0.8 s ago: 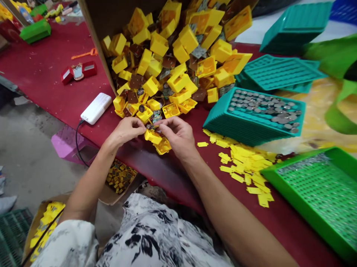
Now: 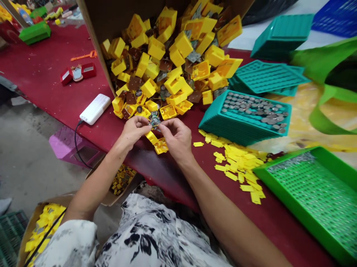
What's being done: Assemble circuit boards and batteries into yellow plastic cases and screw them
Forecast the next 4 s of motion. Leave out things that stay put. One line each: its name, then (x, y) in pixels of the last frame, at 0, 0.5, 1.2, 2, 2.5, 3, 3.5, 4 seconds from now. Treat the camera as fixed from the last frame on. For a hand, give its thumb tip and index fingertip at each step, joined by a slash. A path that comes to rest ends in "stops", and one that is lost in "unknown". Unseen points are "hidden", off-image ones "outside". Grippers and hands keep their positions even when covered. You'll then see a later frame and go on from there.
yellow plastic case: (161, 146) (161, 146) (161, 146) (161, 146) (167, 145) (186, 147) (168, 157) (167, 153)
circuit board with wired buzzer: (155, 125) (155, 123) (158, 122) (161, 121) (180, 139) (202, 157) (191, 164) (187, 159)
yellow plastic case: (152, 137) (154, 137) (156, 133) (157, 133) (156, 132) (161, 126) stops
left hand: (152, 128)/(147, 123) (150, 128)/(150, 121) (154, 124)/(151, 123) (156, 126)/(155, 121) (147, 128)/(151, 124) (185, 158)/(192, 142) (175, 165)/(172, 151) (174, 151)/(172, 146)
right hand: (158, 126)/(162, 128) (157, 125)/(155, 128) (158, 123)/(158, 125) (162, 124)/(161, 125) (183, 133)/(183, 135) (212, 145)/(210, 148) (217, 160)/(209, 156) (204, 159)/(197, 155)

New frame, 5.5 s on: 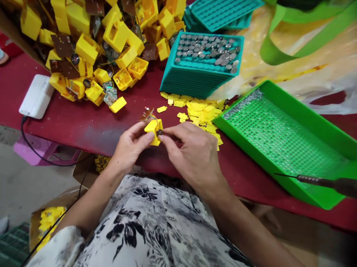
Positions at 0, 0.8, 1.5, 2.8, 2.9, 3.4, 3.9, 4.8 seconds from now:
yellow plastic case: (154, 131) (154, 137) (160, 154) (155, 161) (149, 159) (139, 156) (141, 149) (139, 160)
circuit board with wired buzzer: (148, 116) (158, 124) (164, 137) (153, 142) (148, 142) (137, 135) (129, 142) (125, 136)
left hand: (156, 132)/(153, 120) (165, 140)/(161, 130) (178, 156)/(169, 141) (165, 168)/(162, 153) (158, 166)/(157, 149) (142, 162)/(145, 143) (148, 152)/(148, 140) (140, 167)/(145, 149)
right hand: (162, 133)/(160, 137) (168, 142)/(160, 146) (198, 143)/(192, 139) (127, 130)/(152, 136) (132, 124)/(144, 129) (137, 119)/(146, 134) (139, 136)/(141, 139) (139, 133)/(134, 132)

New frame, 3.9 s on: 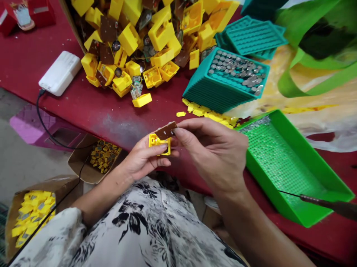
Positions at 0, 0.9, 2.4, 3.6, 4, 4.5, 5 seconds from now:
yellow plastic case: (160, 144) (161, 153) (149, 142) (167, 157) (169, 155) (172, 156) (172, 157)
circuit board with wired buzzer: (166, 131) (160, 125) (161, 141) (168, 163) (171, 159) (176, 159) (176, 161)
left hand: (171, 147)/(170, 136) (170, 157)/(170, 143) (158, 147)/(155, 132) (164, 158)/(173, 144) (174, 170)/(176, 142) (177, 168)/(177, 140) (176, 168)/(177, 142)
right hand: (173, 129)/(173, 132) (169, 127)/(166, 124) (169, 144)/(165, 147) (179, 165)/(170, 165) (180, 157)/(171, 161) (183, 154)/(173, 158) (184, 154)/(174, 159)

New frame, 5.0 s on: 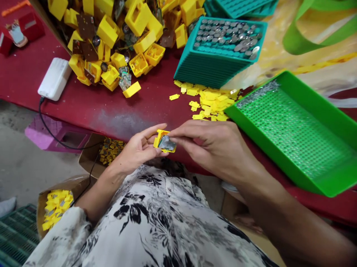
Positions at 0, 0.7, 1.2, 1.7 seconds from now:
yellow plastic case: (165, 141) (166, 144) (186, 136) (224, 135)
circuit board with wired buzzer: (167, 143) (166, 144) (186, 136) (224, 135)
left hand: (168, 150)/(169, 126) (170, 142)/(169, 129) (190, 134)/(187, 123) (244, 132)/(228, 119)

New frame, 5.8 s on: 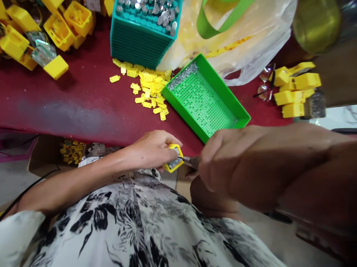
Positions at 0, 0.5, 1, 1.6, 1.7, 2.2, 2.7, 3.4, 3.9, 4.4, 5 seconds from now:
yellow plastic case: (173, 158) (155, 128) (112, 105) (103, 99) (103, 96) (96, 99) (94, 98) (95, 102) (100, 106) (92, 103) (100, 103)
circuit board with wired buzzer: (174, 159) (155, 128) (110, 103) hidden hidden hidden hidden hidden hidden hidden hidden
grey electric screwdriver: hidden (354, 130) (292, 154) stops
silver button battery: hidden hidden hidden hidden hidden hidden (107, 62) (100, 97) (98, 100) (89, 98) hidden
silver button battery: hidden hidden hidden hidden hidden hidden hidden hidden hidden (163, 32) (103, 87)
left hand: (174, 156)/(187, 158) (151, 130)/(163, 122) (122, 94)/(122, 91) (99, 84)/(108, 87) (97, 83)/(107, 86) (88, 92)/(97, 88) (87, 90)/(95, 85) (91, 93)/(100, 92) (94, 96)/(104, 92) (94, 93)/(95, 89) (95, 94)/(100, 88)

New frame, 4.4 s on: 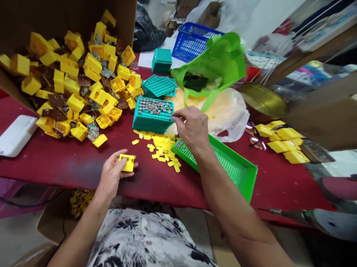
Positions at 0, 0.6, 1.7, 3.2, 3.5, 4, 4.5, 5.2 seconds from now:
yellow plastic case: (127, 162) (131, 162) (139, 165) (118, 164) (118, 161) (128, 157) (140, 163) (144, 165)
silver button battery: (172, 119) (138, 154) (138, 162) (118, 160) (118, 157) (126, 154) (138, 160) hidden
small yellow battery cover: hidden hidden hidden (135, 143) (132, 144) (152, 151) (147, 161) (147, 164)
left hand: (130, 157)/(128, 151) (129, 157)/(131, 150) (139, 161)/(139, 154) (121, 159)/(120, 155) (121, 156)/(118, 151) (132, 153)/(126, 146) (145, 164)/(139, 149) (147, 169)/(147, 152)
right hand: (172, 117)/(168, 118) (141, 151)/(141, 154) (136, 162)/(148, 161) (138, 141)/(135, 145) (135, 143)/(133, 146) (152, 150)/(149, 151) (149, 159)/(150, 159) (146, 164)/(150, 163)

